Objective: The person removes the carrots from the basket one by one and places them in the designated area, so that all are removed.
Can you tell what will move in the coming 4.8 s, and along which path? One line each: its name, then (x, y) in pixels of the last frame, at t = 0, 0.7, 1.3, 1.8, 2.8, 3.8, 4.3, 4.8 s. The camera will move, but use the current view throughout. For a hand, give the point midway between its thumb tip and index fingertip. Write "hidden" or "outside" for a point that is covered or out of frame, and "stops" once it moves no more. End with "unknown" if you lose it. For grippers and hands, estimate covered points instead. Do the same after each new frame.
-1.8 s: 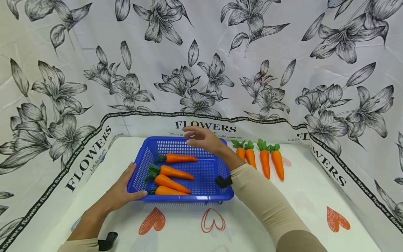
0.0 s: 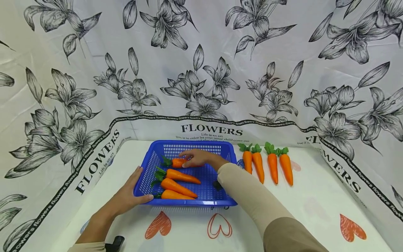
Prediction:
orange toy carrot with green leaves: (179, 163) (182, 167) (183, 163) (186, 158) (187, 156) (205, 160) (220, 164) (233, 168)
right hand: (176, 162) (176, 168) (176, 163) (180, 156) (183, 151) (204, 155) (221, 159) (235, 163)

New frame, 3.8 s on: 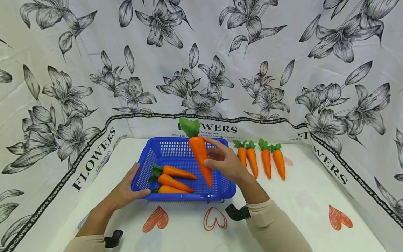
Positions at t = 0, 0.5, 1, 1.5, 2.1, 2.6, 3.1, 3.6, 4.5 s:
orange toy carrot with green leaves: (200, 153) (214, 157) (227, 160) (243, 161) (251, 163) (258, 166) (258, 174) (253, 183) (248, 193)
right hand: (200, 150) (216, 153) (230, 157) (245, 159) (255, 161) (261, 165) (261, 173) (253, 181) (247, 190)

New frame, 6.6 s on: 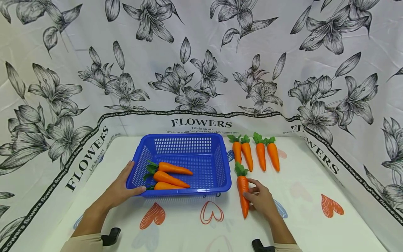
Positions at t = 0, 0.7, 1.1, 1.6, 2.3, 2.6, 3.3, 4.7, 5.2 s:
orange toy carrot with green leaves: (243, 190) (242, 212) stops
right hand: (241, 187) (246, 181) (257, 170) (268, 158) (260, 138) (249, 132) (221, 125) (178, 133) (170, 139)

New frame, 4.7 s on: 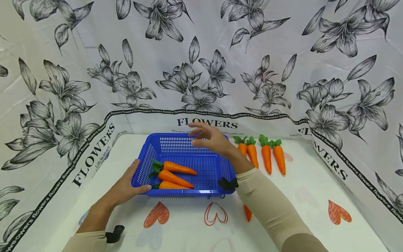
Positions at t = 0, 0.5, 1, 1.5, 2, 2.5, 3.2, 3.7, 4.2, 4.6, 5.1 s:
orange toy carrot with green leaves: (176, 167) (176, 167) (176, 167) (176, 167) (175, 168) (177, 169) (178, 168) (177, 160) (178, 152) (182, 145) (194, 143)
right hand: (186, 133) (177, 138) (170, 147) (165, 157) (165, 164) (168, 169) (171, 167) (170, 157) (172, 148) (178, 140) (193, 139)

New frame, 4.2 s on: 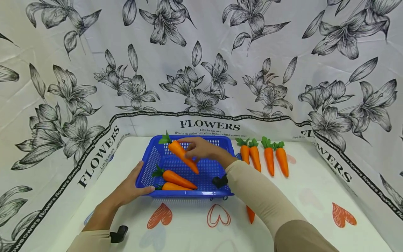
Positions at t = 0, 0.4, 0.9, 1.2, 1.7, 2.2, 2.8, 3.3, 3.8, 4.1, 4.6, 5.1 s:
orange toy carrot with green leaves: (181, 153) (185, 146) (196, 145) (204, 145) (217, 151) (227, 157) (245, 159) (258, 163) (268, 166) (273, 167) (280, 168) (281, 172)
right hand: (175, 149) (181, 142) (196, 140) (204, 140) (218, 146) (229, 151) (248, 155) (261, 159) (272, 161) (276, 163) (283, 165) (284, 169)

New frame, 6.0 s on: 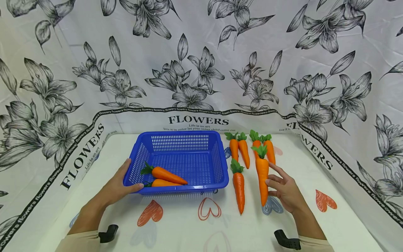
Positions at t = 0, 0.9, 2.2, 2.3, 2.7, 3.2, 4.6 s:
orange toy carrot with green leaves: (263, 175) (258, 183) (254, 190) (251, 195) stops
right hand: (265, 172) (258, 179) (253, 184) (255, 183) (265, 170) (256, 148) (192, 127)

